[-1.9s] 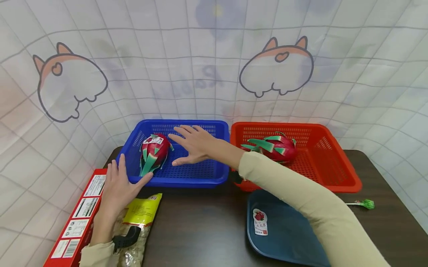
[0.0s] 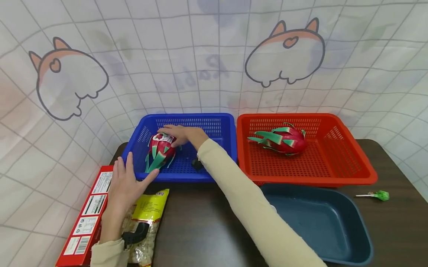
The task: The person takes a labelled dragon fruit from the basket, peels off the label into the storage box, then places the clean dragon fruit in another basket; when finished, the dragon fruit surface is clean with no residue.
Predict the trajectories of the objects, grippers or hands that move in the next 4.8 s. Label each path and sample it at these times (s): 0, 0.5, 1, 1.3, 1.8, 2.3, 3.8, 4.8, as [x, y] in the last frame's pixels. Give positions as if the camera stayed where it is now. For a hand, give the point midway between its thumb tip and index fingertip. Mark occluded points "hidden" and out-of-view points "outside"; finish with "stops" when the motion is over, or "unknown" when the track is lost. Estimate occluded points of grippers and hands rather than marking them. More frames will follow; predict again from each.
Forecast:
red dragon fruit with green scales: [161, 150] [163, 149] [166, 149] [169, 149] [170, 149] [172, 150] [175, 130] [198, 158]
white dragon fruit sticker label: [163, 138] [166, 139] [169, 140] [173, 139] [178, 142] [177, 143] [184, 123] [217, 154]
right hand: [165, 139] [167, 142] [169, 144] [172, 144] [175, 144] [174, 146] [175, 125] [199, 151]

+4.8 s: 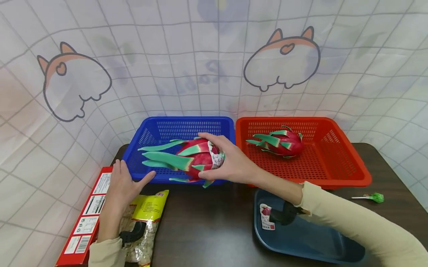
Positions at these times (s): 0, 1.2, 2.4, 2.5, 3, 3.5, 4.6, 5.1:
red dragon fruit with green scales: [197, 159] [217, 225] [213, 222] [213, 222] [213, 221] [214, 222] [216, 223] [218, 223]
white dragon fruit sticker label: [216, 155] [234, 217] [223, 213] [223, 213] [222, 212] [222, 213] [224, 214] [225, 216]
right hand: [199, 152] [217, 213] [212, 209] [212, 209] [212, 209] [215, 211] stops

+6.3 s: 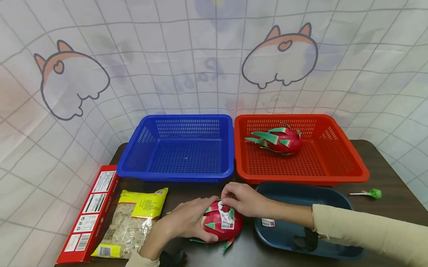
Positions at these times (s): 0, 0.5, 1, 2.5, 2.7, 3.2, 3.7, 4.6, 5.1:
white dragon fruit sticker label: [227, 216] [227, 217] [228, 218] [229, 219] [229, 218] [229, 219] [227, 217] [226, 204] [268, 208]
right hand: [222, 199] [222, 199] [224, 200] [223, 201] [224, 200] [222, 200] [221, 200] [222, 188] [261, 190]

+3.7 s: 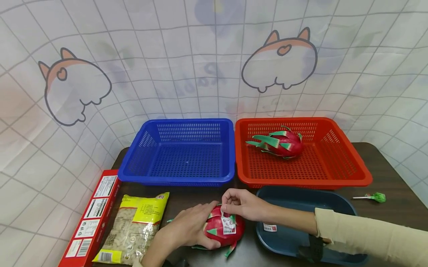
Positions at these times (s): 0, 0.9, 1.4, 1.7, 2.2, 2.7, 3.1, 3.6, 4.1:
white dragon fruit sticker label: [229, 222] [227, 208] [269, 212] [285, 209] [288, 215] [288, 221] stops
right hand: [222, 204] [223, 192] [262, 194] [276, 193] [279, 199] [279, 204] stops

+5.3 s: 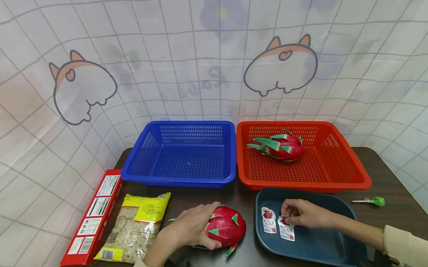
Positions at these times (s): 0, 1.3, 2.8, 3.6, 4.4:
right hand: [280, 216] [280, 222] [299, 199] [366, 160] [354, 165]

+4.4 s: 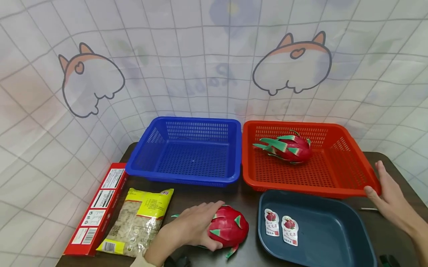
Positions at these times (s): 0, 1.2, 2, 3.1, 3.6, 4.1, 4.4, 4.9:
red dragon fruit with green scales: [225, 227] [228, 229] [230, 230] [235, 234] [233, 212] [246, 208] [259, 203] [293, 156]
left hand: [223, 220] [228, 224] [229, 222] [233, 226] [227, 209] [238, 205] [249, 195] [285, 143]
right hand: [366, 170] [358, 173] stops

